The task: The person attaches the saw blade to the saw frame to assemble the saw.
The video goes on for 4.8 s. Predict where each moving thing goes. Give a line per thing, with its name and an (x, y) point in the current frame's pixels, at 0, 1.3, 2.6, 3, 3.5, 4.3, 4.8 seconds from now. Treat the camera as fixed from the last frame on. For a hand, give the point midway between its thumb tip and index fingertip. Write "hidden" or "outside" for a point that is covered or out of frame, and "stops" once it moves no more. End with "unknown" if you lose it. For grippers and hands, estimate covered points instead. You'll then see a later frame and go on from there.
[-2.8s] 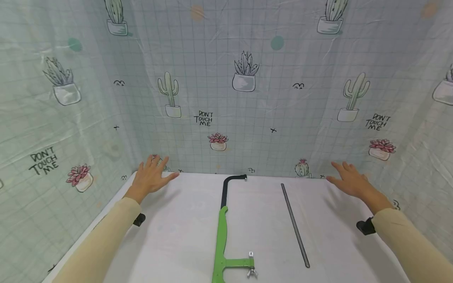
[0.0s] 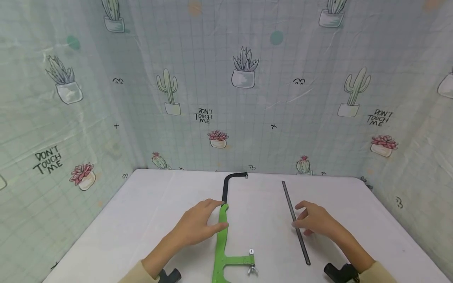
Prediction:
gray metal saw blade: (295, 222) (295, 222) (292, 220) (293, 217) (292, 214) (275, 207) (270, 205)
left hand: (224, 215) (236, 263) unknown
right hand: (293, 217) (295, 224) (293, 220) (293, 221) (293, 215) (277, 213) (272, 210)

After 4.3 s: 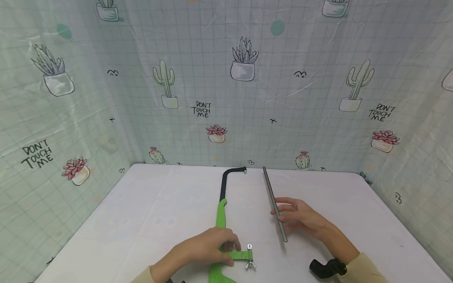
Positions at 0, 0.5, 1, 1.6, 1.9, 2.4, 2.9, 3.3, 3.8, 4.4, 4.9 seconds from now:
gray metal saw blade: (274, 204) (268, 201) (263, 201) (258, 204) (258, 204) (256, 204) (256, 204) (256, 205) (254, 206) (251, 207) (249, 207)
right hand: (276, 209) (270, 206) (265, 210) (260, 212) (259, 212) (259, 213) (259, 214) (259, 215) (256, 218) (254, 222) (251, 225)

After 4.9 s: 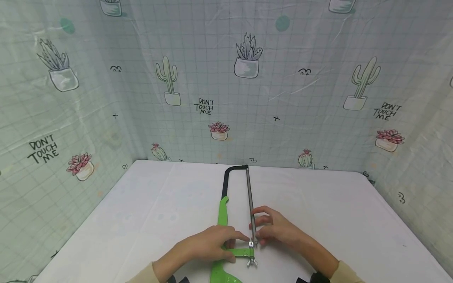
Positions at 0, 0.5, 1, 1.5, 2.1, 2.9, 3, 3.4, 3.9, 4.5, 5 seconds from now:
right hand: (253, 223) (250, 227) (250, 228) (249, 230) (249, 232) (249, 231) (249, 231) (249, 233) (247, 230) (247, 230) (249, 224)

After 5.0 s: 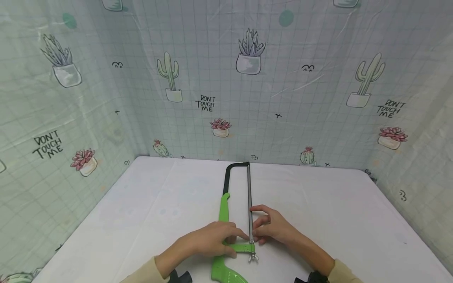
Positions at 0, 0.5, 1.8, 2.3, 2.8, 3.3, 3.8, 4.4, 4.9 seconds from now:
right hand: (251, 221) (252, 220) (256, 242) (259, 263) (256, 267) (256, 266) stops

